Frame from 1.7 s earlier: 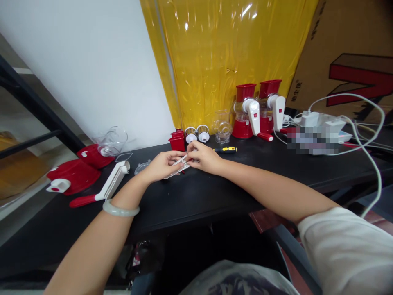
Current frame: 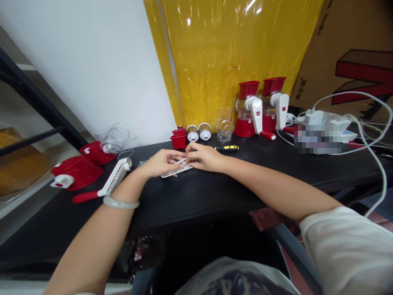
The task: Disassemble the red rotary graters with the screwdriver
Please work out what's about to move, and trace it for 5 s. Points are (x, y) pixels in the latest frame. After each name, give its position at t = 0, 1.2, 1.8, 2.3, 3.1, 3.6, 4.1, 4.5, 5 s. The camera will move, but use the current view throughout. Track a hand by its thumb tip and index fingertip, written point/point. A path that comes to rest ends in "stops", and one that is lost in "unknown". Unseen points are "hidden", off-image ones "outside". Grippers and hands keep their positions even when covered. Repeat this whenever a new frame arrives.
white crank handle with red grip: (177, 168) (177, 168) (177, 167) (177, 166) (178, 156) (182, 157) (184, 158) stops
left hand: (185, 168)/(189, 157) (187, 168)/(189, 159) (188, 170)/(190, 158) (188, 169)/(189, 158) (182, 161)/(182, 153) (187, 162)/(189, 153) (189, 164)/(191, 155) (188, 164)/(190, 155) (187, 168)/(191, 157)
right hand: (190, 164)/(188, 165) (185, 165)/(184, 165) (187, 163)/(186, 162) (187, 163)/(187, 164) (192, 163)/(189, 162) (190, 158)/(189, 150) (189, 161)/(191, 153) (191, 163)/(189, 154) (191, 163)/(189, 157)

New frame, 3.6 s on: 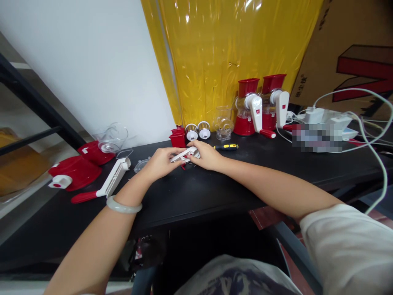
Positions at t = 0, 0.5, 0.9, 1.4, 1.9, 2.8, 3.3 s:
white crank handle with red grip: (181, 156) (183, 157) (184, 158) (185, 160) (185, 161) (134, 136) (104, 153)
left hand: (186, 161)/(188, 152) (188, 163)/(190, 154) (187, 163)/(189, 153) (187, 167)/(190, 156) (189, 168)/(192, 157) (137, 143)/(131, 135) (115, 161)/(107, 160)
right hand: (189, 156)/(188, 148) (188, 160)/(190, 152) (191, 162)/(189, 153) (191, 161)/(189, 155) (190, 164)/(190, 158) (200, 173)/(191, 156) (194, 168)/(191, 159)

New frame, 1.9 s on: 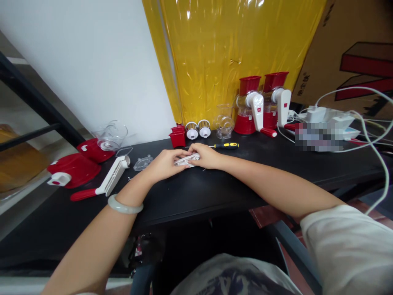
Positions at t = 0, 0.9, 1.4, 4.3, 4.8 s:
white crank handle with red grip: (185, 160) (133, 135) (103, 152) hidden (106, 175)
left hand: (188, 168)/(192, 156) (136, 141)/(130, 134) (114, 160)/(106, 158) unknown
right hand: (189, 163)/(189, 157) (199, 173)/(191, 155) (194, 167)/(191, 158) (203, 128)/(211, 117) (219, 128)/(231, 122)

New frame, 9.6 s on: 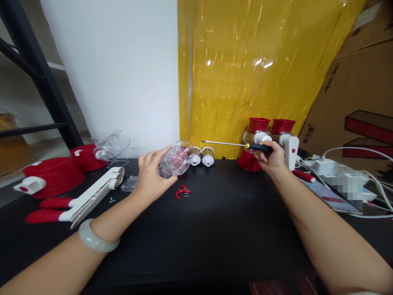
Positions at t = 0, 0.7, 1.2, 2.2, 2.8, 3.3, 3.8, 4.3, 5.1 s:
clear plastic grater housing: (174, 161) (176, 167) (177, 169) (178, 171) stops
black and yellow screwdriver: hidden (232, 153) (230, 155) (225, 156) (225, 157) stops
left hand: (172, 173)/(172, 147) (176, 176)/(175, 158) (177, 177)/(180, 159) (178, 179)/(180, 161) stops

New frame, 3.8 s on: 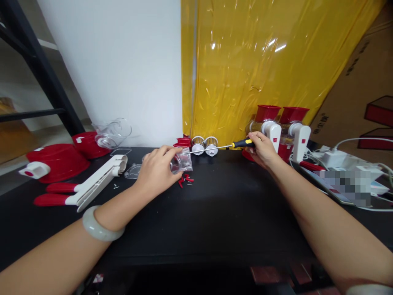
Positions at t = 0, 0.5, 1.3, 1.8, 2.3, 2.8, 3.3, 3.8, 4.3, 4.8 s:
clear plastic grater housing: (179, 161) (178, 161) (179, 162) (179, 162) (180, 160) (179, 161) (180, 158) (182, 161) (187, 162) (189, 164)
black and yellow screwdriver: (227, 146) (226, 147) (227, 148) (226, 147) (226, 147) (226, 145) (226, 144) (231, 151) stops
left hand: (180, 169)/(182, 151) (180, 169)/(180, 151) (181, 169)/(181, 151) (181, 169)/(186, 147) (184, 170)/(190, 158) (184, 170)/(189, 158) (184, 170)/(189, 159) (186, 172)/(193, 160) (188, 174)/(195, 161) (190, 175)/(196, 162)
right hand: (248, 133)/(251, 139) (247, 135)/(250, 139) (248, 140)/(252, 137) (250, 131)/(251, 141) (248, 133)/(252, 138) (252, 134)/(252, 136) (252, 141)/(252, 136) (257, 143)/(259, 140) (257, 137)/(260, 140) (260, 135)/(261, 139)

